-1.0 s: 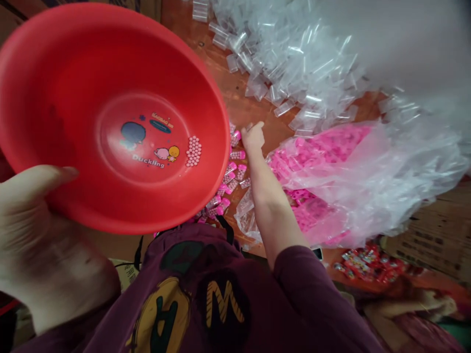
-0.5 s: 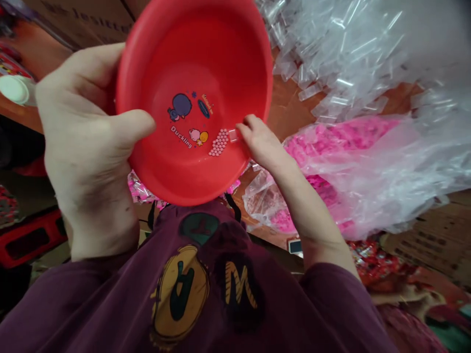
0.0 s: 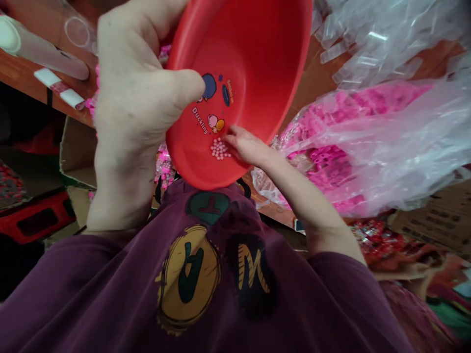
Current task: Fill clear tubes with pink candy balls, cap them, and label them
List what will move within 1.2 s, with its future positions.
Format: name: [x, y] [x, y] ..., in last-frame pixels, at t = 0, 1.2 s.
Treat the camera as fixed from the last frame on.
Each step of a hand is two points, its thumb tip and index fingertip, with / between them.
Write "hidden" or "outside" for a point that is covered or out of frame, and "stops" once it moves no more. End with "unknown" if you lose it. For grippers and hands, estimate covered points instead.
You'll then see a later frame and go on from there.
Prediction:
clear candy tube: [229, 140] [243, 142]
right hand: [227, 143]/[222, 143] [237, 147]/[245, 134]

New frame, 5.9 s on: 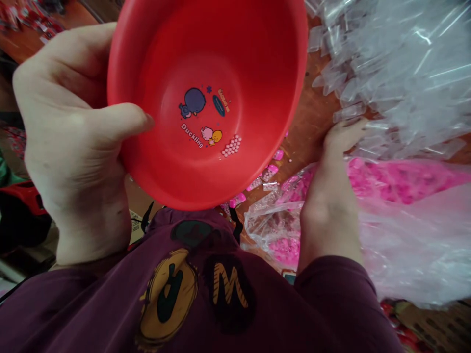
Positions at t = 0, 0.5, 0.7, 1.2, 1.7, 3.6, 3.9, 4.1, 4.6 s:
red plastic basin: hidden hidden hidden [155, 164] [136, 200] hidden [159, 189] [159, 189] [167, 178]
clear candy tube: hidden [281, 137] [244, 149] [227, 163] [219, 180] [172, 193] [190, 187] [199, 187] [206, 187]
right hand: [341, 129]/[354, 122] [286, 151]/[291, 129] [254, 160]/[243, 143] [239, 173]/[231, 153] [226, 187]/[219, 172] [174, 200]/[169, 185] [190, 196]/[188, 179] [199, 194]/[197, 178] [203, 193]/[204, 180]

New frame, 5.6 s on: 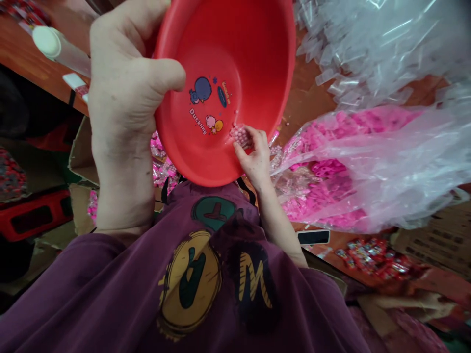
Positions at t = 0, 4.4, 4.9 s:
right hand: [234, 143]/[242, 126] [330, 69]/[326, 73] [305, 95]/[311, 88]

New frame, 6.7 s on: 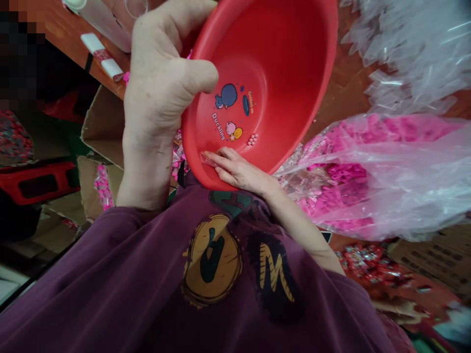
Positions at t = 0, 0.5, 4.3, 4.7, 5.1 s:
red plastic basin: [259, 88] [255, 93] hidden outside outside
clear candy tube: [208, 158] [223, 171] [255, 129] [356, 130] [337, 160]
empty clear tube: hidden hidden hidden [328, 45] [400, 17]
left hand: [214, 34]/outside [215, 85]/[244, 17] unknown
right hand: [216, 170]/[201, 155] [223, 175]/[215, 166] [257, 141]/[256, 124] [341, 144]/[364, 124] [329, 167]/[337, 157]

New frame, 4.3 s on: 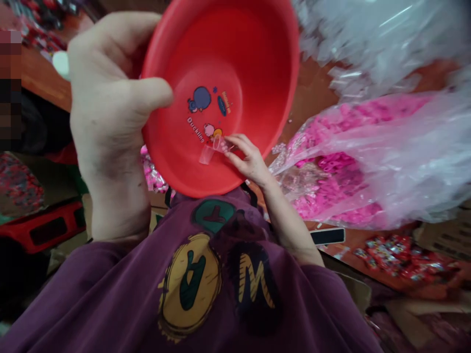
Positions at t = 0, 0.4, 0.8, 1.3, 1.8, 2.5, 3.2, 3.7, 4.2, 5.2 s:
clear candy tube: [221, 145] [305, 129] [305, 158] [299, 183] [303, 174] [285, 154] [270, 136] [310, 85] [301, 81] [309, 83]
empty clear tube: hidden [265, 68] [323, 34] outside outside outside outside outside outside hidden
right hand: [225, 155]/[221, 141] [295, 144]/[310, 124] [296, 166]/[304, 155] [293, 187]/[299, 179] [293, 170]/[312, 163] [266, 179]/[268, 172] [263, 177]/[259, 172] [262, 189]/[258, 184] [265, 180]/[260, 176] [290, 148]/[282, 149]

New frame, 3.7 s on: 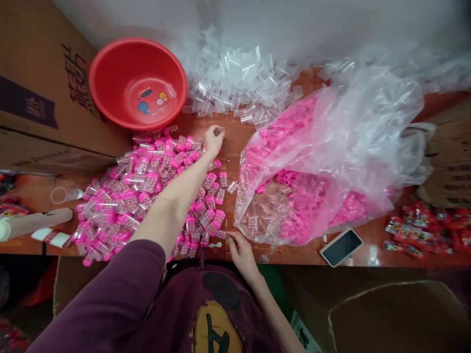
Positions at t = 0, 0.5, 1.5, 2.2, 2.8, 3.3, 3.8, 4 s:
clear candy tube: [233, 187] [233, 187] [234, 188] [232, 188] [231, 217] [251, 231] [245, 217] [240, 216]
left hand: [223, 132]/[222, 131] [218, 133]/[217, 122] [231, 195]/[232, 189] [231, 194]/[232, 183] [236, 217]/[236, 211] [258, 235]/[259, 230] [244, 212]/[241, 216] [236, 213]/[235, 212]
right hand: [229, 238]/[224, 235] [228, 227]/[223, 223] [239, 179]/[236, 182] [237, 187]/[231, 187] [237, 218]/[229, 209] [261, 237]/[250, 224] [264, 186]/[259, 184] [266, 187]/[263, 185]

